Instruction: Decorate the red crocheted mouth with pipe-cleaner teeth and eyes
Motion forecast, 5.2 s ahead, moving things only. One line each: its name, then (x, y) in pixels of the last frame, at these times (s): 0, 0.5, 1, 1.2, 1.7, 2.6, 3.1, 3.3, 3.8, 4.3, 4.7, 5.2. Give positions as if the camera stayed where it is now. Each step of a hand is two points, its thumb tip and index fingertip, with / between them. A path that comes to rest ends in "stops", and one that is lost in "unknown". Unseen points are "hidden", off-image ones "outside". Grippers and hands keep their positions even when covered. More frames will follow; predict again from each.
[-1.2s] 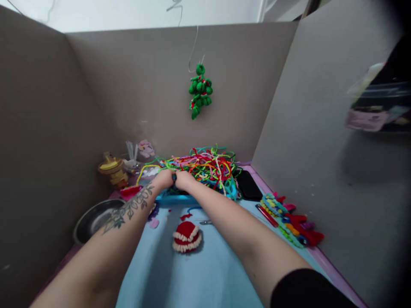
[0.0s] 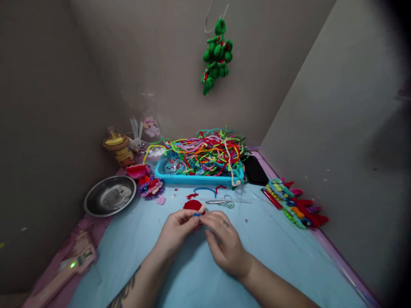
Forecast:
small blue craft eye: (198, 216) (205, 225) (206, 223) (206, 222) (205, 223) (206, 224) (206, 223) (206, 223) (207, 223) (204, 226) (207, 222) (207, 223)
left hand: (201, 219)/(202, 218) (207, 227)/(206, 228) (205, 227)/(206, 225) (205, 224)/(204, 227) (203, 223)/(202, 230) (206, 228)/(201, 220) (205, 227)/(199, 218) (204, 228)/(198, 220) (203, 228)/(204, 224) (201, 224)/(199, 229) (203, 224)/(203, 218) (207, 228)/(204, 228)
right hand: (210, 233)/(200, 221) (212, 226)/(207, 225) (210, 221)/(211, 228) (210, 221)/(211, 228) (209, 224)/(206, 225) (211, 225)/(212, 230) (209, 223)/(206, 224) (207, 225)/(205, 226) (210, 226)/(205, 227) (208, 228)/(203, 230) (208, 221)/(207, 224) (208, 223)/(210, 226)

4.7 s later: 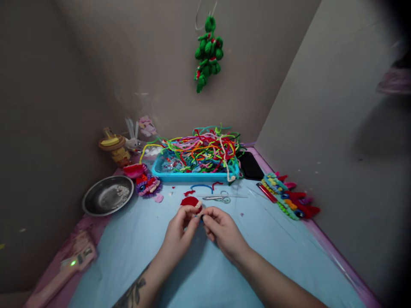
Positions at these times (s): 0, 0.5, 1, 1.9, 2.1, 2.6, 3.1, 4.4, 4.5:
left hand: (198, 219)/(198, 213) (202, 223)/(199, 223) (199, 221)/(200, 224) (202, 221)/(200, 222) (204, 223)/(199, 223) (209, 223)/(205, 229) (203, 219)/(199, 224) (199, 224)/(201, 223) (200, 225)/(204, 221)
right hand: (203, 216)/(202, 219) (203, 218)/(205, 221) (204, 221)/(205, 226) (204, 219)/(206, 224) (204, 220)/(206, 224) (205, 215)/(208, 219) (205, 218)/(208, 223) (204, 225)/(207, 230) (204, 223)/(206, 228)

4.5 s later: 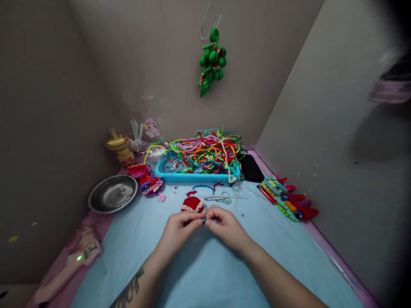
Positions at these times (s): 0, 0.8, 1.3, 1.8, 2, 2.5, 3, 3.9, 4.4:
small blue craft eye: (204, 222) (204, 218) (204, 221) (205, 220) (204, 218) (202, 215) (204, 216) (206, 213) (197, 211)
left hand: (203, 223)/(206, 219) (204, 222)/(199, 220) (204, 222)/(203, 219) (205, 222)/(203, 219) (204, 220)/(202, 216) (201, 217)/(199, 214) (201, 219)/(201, 216) (204, 219)/(203, 218) (194, 212)/(193, 217)
right hand: (206, 221)/(209, 225) (209, 217)/(208, 223) (205, 219)/(208, 223) (205, 222)/(209, 225) (205, 218)/(208, 224) (208, 217)/(204, 217) (207, 217)/(205, 219) (210, 215)/(211, 220) (207, 217)/(207, 217)

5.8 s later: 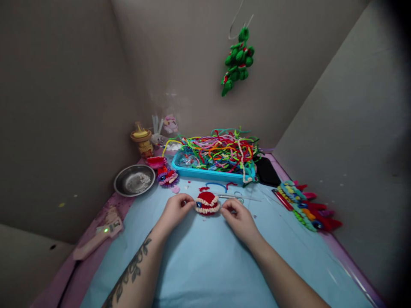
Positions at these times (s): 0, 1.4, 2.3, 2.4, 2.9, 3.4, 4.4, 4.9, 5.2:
small blue craft eye: (198, 204) (201, 206) (202, 207) (202, 207) (202, 206) (203, 206) (214, 213) stops
left hand: (193, 203)/(195, 205) (200, 204)/(200, 206) (200, 206)/(202, 204) (200, 207)/(203, 205) (199, 206)/(200, 205) (202, 208)/(201, 208) (212, 211)/(211, 213) (215, 216)/(216, 212) (213, 215)/(217, 211)
right hand: (222, 209)/(223, 213) (219, 211)/(214, 200) (219, 211)/(215, 201) (219, 211)/(214, 201) (221, 211)/(217, 199) (220, 211)/(216, 199) (215, 215)/(216, 218) (217, 211)/(218, 216) (217, 211)/(217, 215)

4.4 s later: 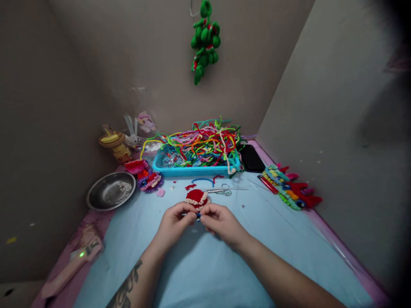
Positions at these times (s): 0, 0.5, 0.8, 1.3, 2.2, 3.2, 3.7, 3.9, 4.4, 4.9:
small blue craft eye: (198, 215) (200, 214) (199, 214) (198, 215) (201, 212) (200, 212) (201, 212) (201, 214) (197, 212) (188, 206)
left hand: (196, 213)/(196, 215) (200, 218)/(201, 213) (198, 217)/(202, 213) (197, 217)/(200, 214) (201, 216)/(197, 217) (200, 216)/(196, 208) (197, 216)/(201, 215) (197, 217)/(200, 216) (191, 213)/(194, 214) (184, 208)/(186, 207)
right hand: (200, 218)/(202, 219) (200, 213)/(203, 217) (201, 213)/(202, 216) (200, 213)/(203, 217) (203, 208)/(205, 210) (202, 210)/(205, 216) (204, 214)/(206, 218) (203, 214)/(206, 218) (202, 211)/(205, 216) (205, 209)/(202, 196)

